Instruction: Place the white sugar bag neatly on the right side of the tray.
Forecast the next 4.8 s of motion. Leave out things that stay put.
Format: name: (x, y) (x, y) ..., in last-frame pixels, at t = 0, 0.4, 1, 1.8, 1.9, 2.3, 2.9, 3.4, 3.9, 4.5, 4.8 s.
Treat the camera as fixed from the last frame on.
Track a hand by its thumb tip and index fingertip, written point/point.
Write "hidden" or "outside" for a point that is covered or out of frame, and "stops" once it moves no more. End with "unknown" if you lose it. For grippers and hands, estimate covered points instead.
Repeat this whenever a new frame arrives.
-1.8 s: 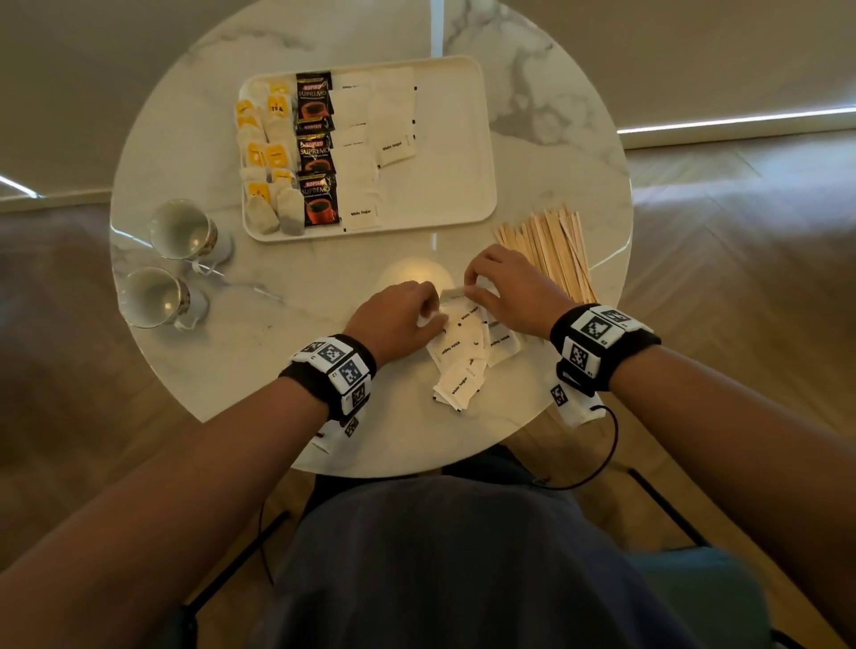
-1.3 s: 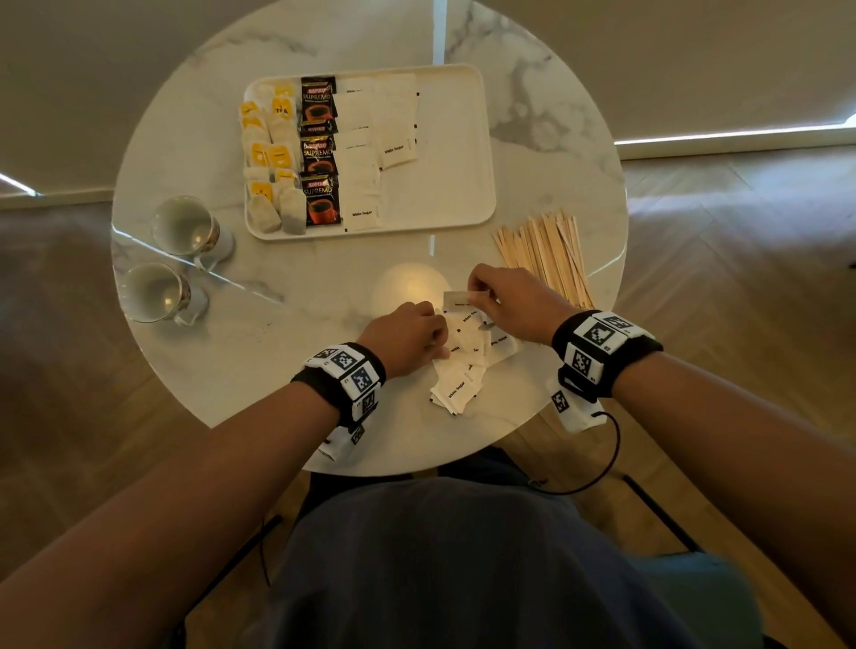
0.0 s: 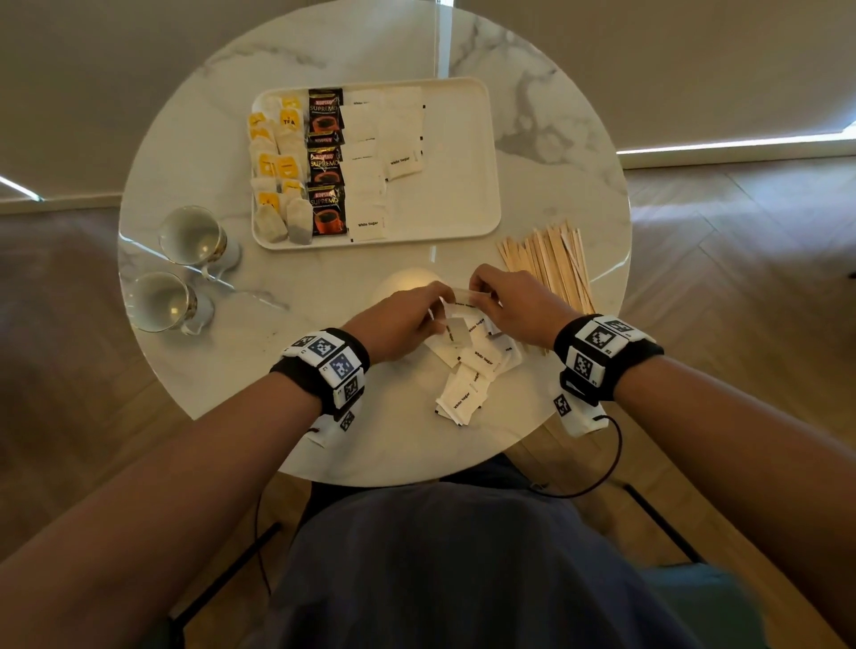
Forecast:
white sugar packet: (463, 297) (441, 285) (416, 234) hidden hidden hidden hidden hidden hidden hidden hidden
white sugar packet: (457, 329) (434, 300) (412, 250) (402, 182) stops
white sugar packet: (445, 348) (445, 348) (445, 348) (445, 348) (445, 348) (445, 348) (445, 348) (449, 350) (453, 316) (485, 305) (485, 305)
left hand: (443, 327)/(448, 305) (417, 295)/(420, 278) (401, 259)/(385, 262) (384, 215)/(386, 208) (389, 212)/(392, 202) (398, 220)/(399, 200) (435, 339)/(438, 308) (441, 345)/(436, 328) (444, 318)/(437, 298) (469, 361)/(473, 331) (464, 345)/(468, 339)
right hand: (473, 295)/(476, 295) (452, 285)/(452, 280) (427, 236)/(424, 228) (415, 163)/(419, 146) (414, 164)/(420, 151) (418, 172)/(419, 159) (451, 265)/(450, 265) (476, 334)/(469, 332) (461, 320)/(462, 321) (496, 304)/(491, 297) (498, 306)/(491, 298)

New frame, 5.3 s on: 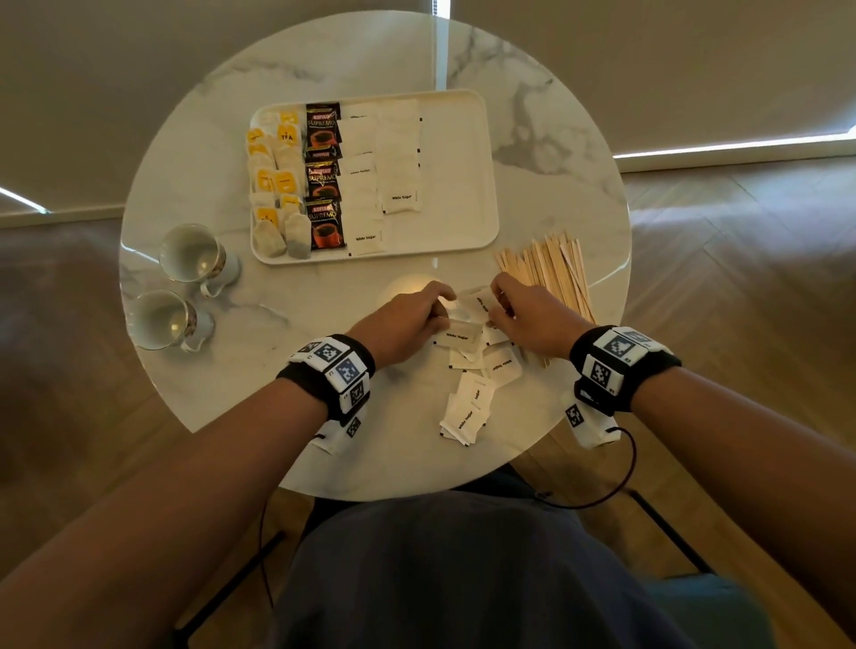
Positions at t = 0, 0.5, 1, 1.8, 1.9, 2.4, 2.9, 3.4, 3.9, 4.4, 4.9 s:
white sugar packet: (480, 302) (446, 307) (411, 264) (401, 215) (404, 208) hidden hidden hidden hidden hidden hidden
white sugar packet: (459, 336) (431, 321) (396, 282) (399, 228) (402, 220) stops
white sugar packet: hidden (471, 340) (471, 340) (471, 340) (471, 340) (471, 340) (471, 340) (471, 340) (477, 338) (463, 326) (454, 320)
left hand: (446, 318)/(451, 299) (420, 302)/(425, 300) (374, 273)/(377, 274) (381, 219)/(382, 215) (382, 219)/(386, 208) (386, 231)/(400, 217) (401, 265)/(409, 257) (477, 354)/(448, 330) (461, 328)/(454, 331) (457, 321)/(444, 311) (445, 332)/(431, 320)
right hand: (490, 309)/(493, 303) (454, 312)/(449, 303) (431, 262)/(434, 256) (413, 220)/(420, 226) (416, 211)/(424, 216) (418, 205)/(422, 189) (439, 226)/(435, 223) (497, 323)/(492, 323) (504, 328)/(496, 320) (482, 319)/(479, 321) (480, 310)/(475, 313)

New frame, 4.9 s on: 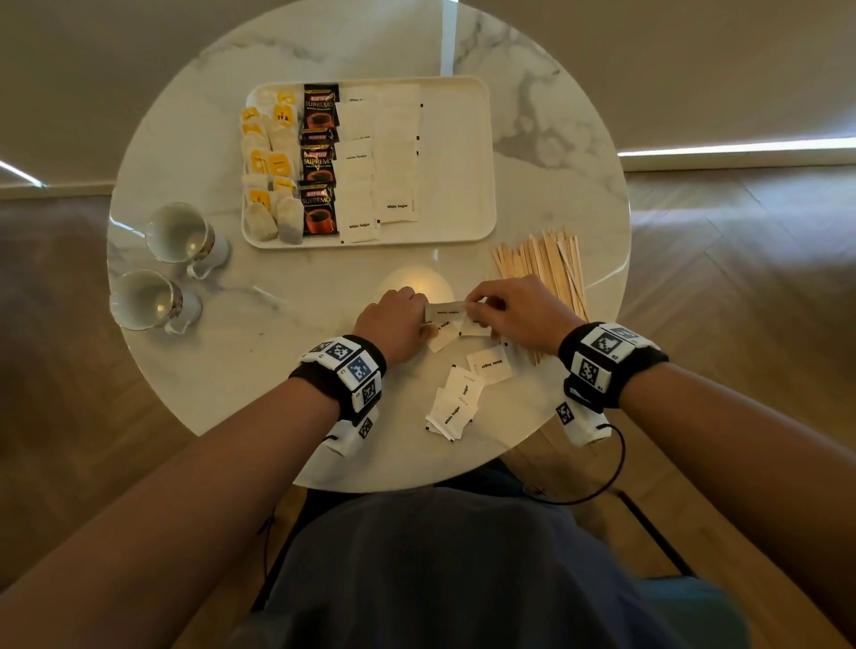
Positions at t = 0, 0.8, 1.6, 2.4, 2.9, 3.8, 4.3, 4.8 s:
white sugar packet: (445, 313) (430, 304) (383, 282) (398, 201) hidden hidden hidden hidden
white sugar packet: (443, 336) (396, 322) (355, 294) (387, 208) (389, 216) (395, 223) stops
white sugar packet: (476, 327) (476, 327) (476, 327) (476, 327) (476, 327) (476, 331) (483, 333) (495, 304)
left hand: (436, 325)/(422, 313) (388, 319)/(407, 322) (380, 306)/(359, 273) (372, 246)/(371, 225) (381, 258)/(389, 234) (474, 349)/(462, 314) (476, 351)/(468, 324) (491, 354)/(462, 326)
right hand: (471, 304)/(467, 307) (452, 299)/(454, 307) (398, 299)/(407, 301) (412, 205)/(413, 200) (403, 213)/(404, 200) (489, 315)/(483, 314) (498, 333)/(497, 299) (511, 303)/(512, 305)

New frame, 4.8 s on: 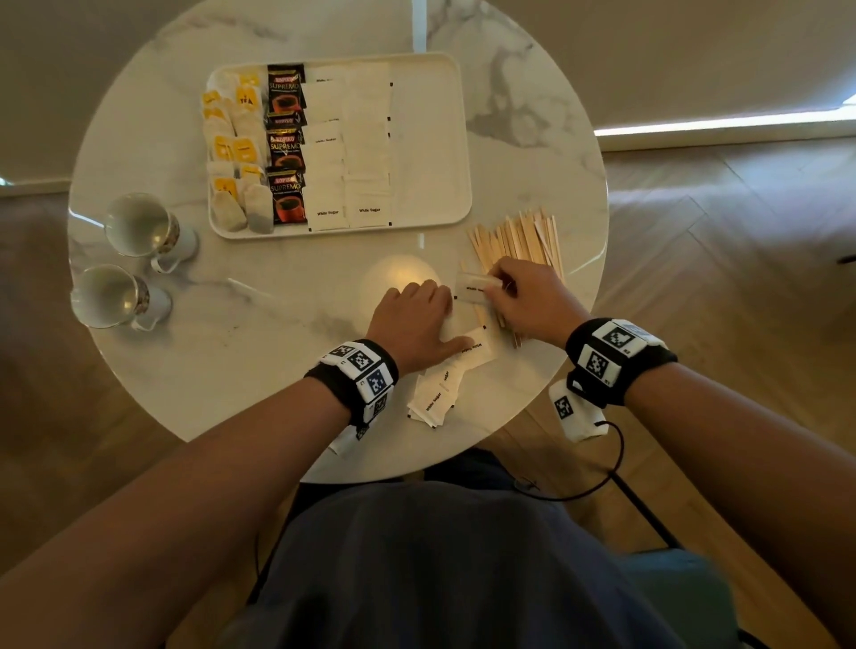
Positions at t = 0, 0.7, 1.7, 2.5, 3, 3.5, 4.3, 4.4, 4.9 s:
white sugar packet: (473, 288) (479, 283) (354, 217) hidden hidden hidden hidden hidden hidden
white sugar packet: (473, 348) (458, 320) (349, 231) (346, 214) (368, 209) stops
white sugar packet: hidden hidden (429, 400) (429, 400) (429, 400) (429, 386) (401, 317) stops
left hand: (470, 339)/(440, 312) (462, 330)/(454, 323) (328, 229)/(316, 218) (320, 219)/(328, 208) (344, 265)/(348, 252) (437, 415)/(431, 363) (387, 326)/(390, 303) (382, 321)/(388, 299) (390, 298)/(387, 287)
right hand: (488, 286)/(490, 288) (489, 285)/(491, 281) (362, 225)/(363, 215) (339, 192)/(336, 178) (379, 220)/(371, 212) (455, 326)/(446, 321) (415, 327)/(413, 310) (407, 324)/(408, 311) (408, 305)/(419, 302)

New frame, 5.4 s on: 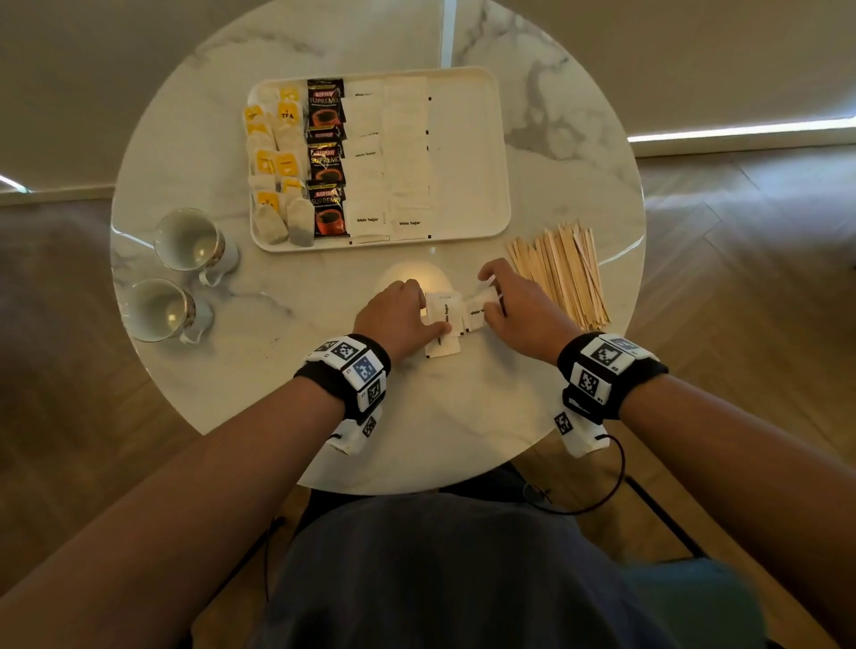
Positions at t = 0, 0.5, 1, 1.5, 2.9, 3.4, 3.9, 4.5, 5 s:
white sugar packet: (479, 309) (498, 281) (454, 279) (415, 254) hidden hidden hidden hidden hidden
white sugar packet: (445, 312) (456, 304) (447, 307) (414, 277) (404, 174) stops
white sugar packet: (443, 344) (443, 344) (443, 344) (443, 344) (443, 344) (429, 326) (415, 294) (377, 190) (370, 177)
left hand: (449, 326)/(421, 308) (437, 305)/(438, 297) (427, 298)/(432, 283) (398, 264)/(400, 254) (416, 265)/(414, 248) (423, 333)/(419, 307) (409, 297)/(401, 291) (375, 241)/(371, 210) (369, 223)/(361, 189)
right hand: (490, 304)/(482, 282) (510, 280)/(502, 261) (473, 282)/(468, 277) (433, 268)/(431, 253) (427, 188)/(421, 173) (445, 305)/(431, 292) (430, 290)/(436, 293) (394, 172)/(390, 175) (382, 163)/(375, 152)

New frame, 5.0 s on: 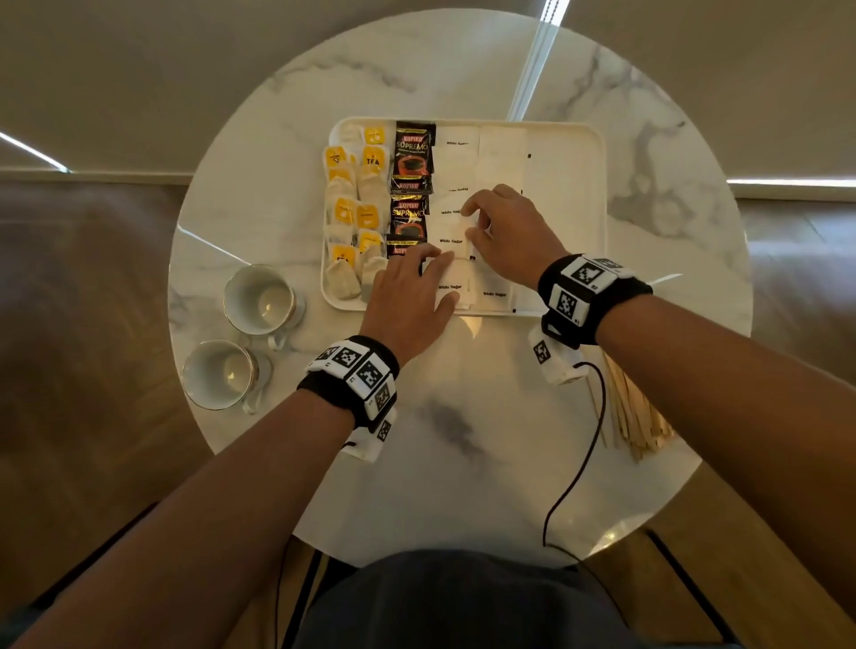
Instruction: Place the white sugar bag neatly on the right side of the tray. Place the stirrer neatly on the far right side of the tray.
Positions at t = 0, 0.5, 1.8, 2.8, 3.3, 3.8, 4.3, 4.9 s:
pile of wooden stirrers: (634, 399) (634, 399) (679, 396) (604, 416) (592, 417) (582, 414) stops
small bunch of wooden stirrers: hidden hidden hidden hidden hidden hidden (623, 393) (638, 380)
small bunch of wooden stirrers: hidden hidden hidden hidden hidden hidden (542, 360) (569, 358)
left hand: (452, 293)/(446, 253) (474, 324)/(473, 297) (638, 388)/(612, 370) (595, 402)/(546, 366) (573, 401)/(546, 382) (555, 396)/(538, 383) (541, 373)/(529, 372) (563, 366)/(554, 384)
right hand: (473, 229)/(466, 215) (505, 289)/(501, 274) (673, 361)/(709, 343) (603, 393)/(631, 371) (586, 401)/(614, 374) (589, 390)/(608, 369) (613, 383)/(622, 372) (631, 372)/(632, 367)

